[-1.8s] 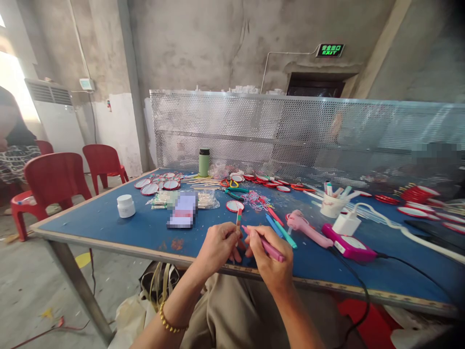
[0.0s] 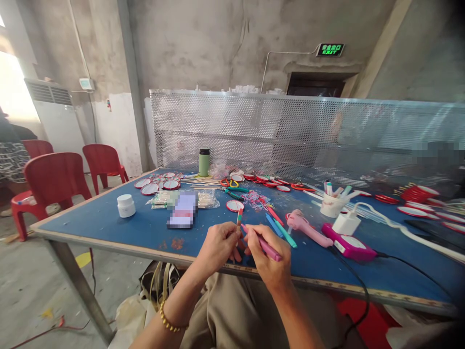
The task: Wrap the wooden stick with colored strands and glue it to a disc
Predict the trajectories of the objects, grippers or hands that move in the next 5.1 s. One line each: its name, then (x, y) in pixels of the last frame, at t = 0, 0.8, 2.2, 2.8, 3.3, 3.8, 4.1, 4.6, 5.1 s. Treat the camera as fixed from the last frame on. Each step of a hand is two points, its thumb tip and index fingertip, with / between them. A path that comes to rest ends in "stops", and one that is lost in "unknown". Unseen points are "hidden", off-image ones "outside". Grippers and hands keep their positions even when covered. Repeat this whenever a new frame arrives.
pink marker pen: (263, 243) (263, 244) (270, 231) (273, 242) (269, 245) stops
left hand: (243, 232)/(241, 243) (244, 231)/(242, 243) (246, 226)/(249, 235) (249, 231)/(250, 245) stops
right hand: (251, 231)/(245, 234) (252, 231)/(246, 233) (257, 224)/(255, 217) (260, 227)/(254, 231) (256, 230)/(250, 234) stops

